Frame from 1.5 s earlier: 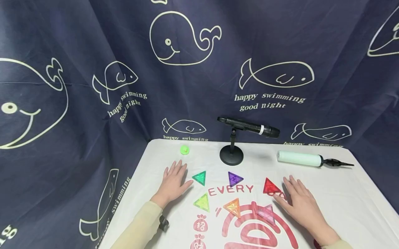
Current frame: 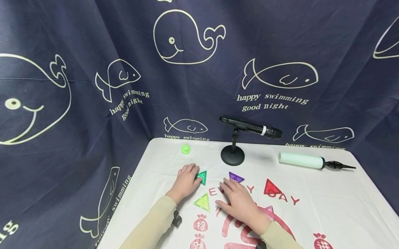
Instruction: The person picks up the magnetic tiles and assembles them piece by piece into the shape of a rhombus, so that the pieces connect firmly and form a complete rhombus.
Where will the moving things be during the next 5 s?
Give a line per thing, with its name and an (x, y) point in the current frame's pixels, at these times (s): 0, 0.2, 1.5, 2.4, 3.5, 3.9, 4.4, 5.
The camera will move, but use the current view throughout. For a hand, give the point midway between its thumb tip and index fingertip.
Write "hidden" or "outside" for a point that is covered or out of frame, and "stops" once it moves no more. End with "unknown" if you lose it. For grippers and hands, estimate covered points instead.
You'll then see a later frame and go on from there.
lime green triangle tile: (203, 203) (203, 203) (202, 202) (204, 198) (207, 189) (207, 184) (207, 182) (208, 181)
left hand: (204, 173) (204, 174) (204, 177) (203, 177) (205, 179) stops
right hand: (222, 194) (217, 196) (207, 203) (210, 199) (212, 190) (213, 186) (212, 183) (212, 182)

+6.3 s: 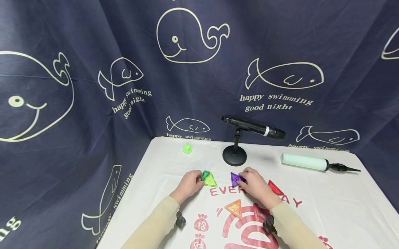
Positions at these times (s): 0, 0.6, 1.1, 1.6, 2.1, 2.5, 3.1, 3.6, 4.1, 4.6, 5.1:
purple triangle tile: (236, 179) (236, 180) (237, 180) (236, 181) (233, 181) (230, 181) (221, 180) (217, 178) (214, 178) stops
right hand: (242, 179) (243, 180) (244, 181) (244, 182) (243, 184) (238, 185) (229, 185) (224, 187) (219, 184) stops

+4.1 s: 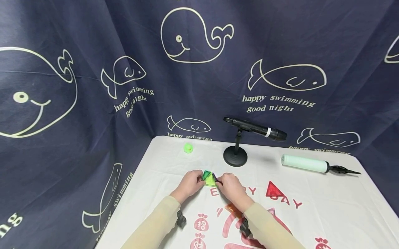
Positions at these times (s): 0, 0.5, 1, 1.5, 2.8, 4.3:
left hand: (208, 182) (208, 183) (208, 183) (209, 183) (209, 180) (235, 205)
right hand: (219, 184) (219, 185) (220, 186) (220, 185) (226, 183) (270, 184)

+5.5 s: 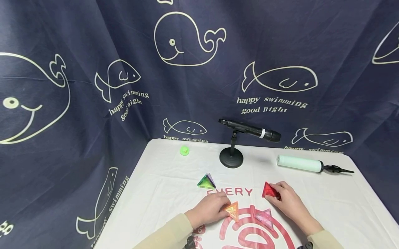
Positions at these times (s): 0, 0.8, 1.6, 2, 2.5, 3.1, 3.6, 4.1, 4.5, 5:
orange triangle tile: (233, 210) (232, 211) (231, 204) (230, 201) (230, 196) (231, 191) (231, 187) stops
red triangle tile: (269, 191) (269, 191) (267, 191) (263, 191) (258, 192) (250, 191) (242, 190) (238, 188) stops
left hand: (234, 212) (234, 212) (229, 205) (228, 205) (229, 202) (231, 197) (233, 191) stops
right hand: (273, 193) (273, 193) (270, 194) (265, 192) (260, 193) (250, 191) (243, 190) (239, 190) stops

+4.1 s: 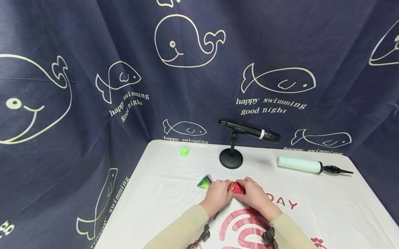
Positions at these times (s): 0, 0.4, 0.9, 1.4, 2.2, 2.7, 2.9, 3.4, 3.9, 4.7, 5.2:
pink triangle tile: (264, 218) (264, 218) (264, 218) (264, 218) (264, 218) (263, 218) (263, 217) (265, 219) (265, 219) (265, 208) (266, 206)
right hand: (239, 191) (238, 191) (238, 191) (242, 191) (259, 201) (264, 211) (267, 216) (270, 220) (272, 220) (274, 212) (276, 212)

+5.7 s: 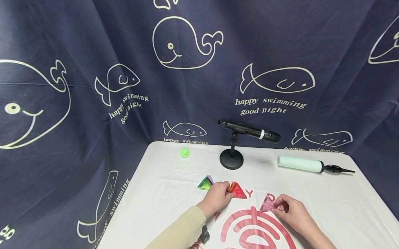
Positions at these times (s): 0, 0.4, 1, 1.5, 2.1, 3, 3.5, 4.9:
pink triangle tile: (267, 204) (267, 202) (263, 200) (258, 198) (252, 196) (245, 189) (242, 187) (240, 187)
right hand: (278, 209) (276, 208) (271, 207) (265, 207) (262, 206) (252, 198) (249, 195) (247, 195)

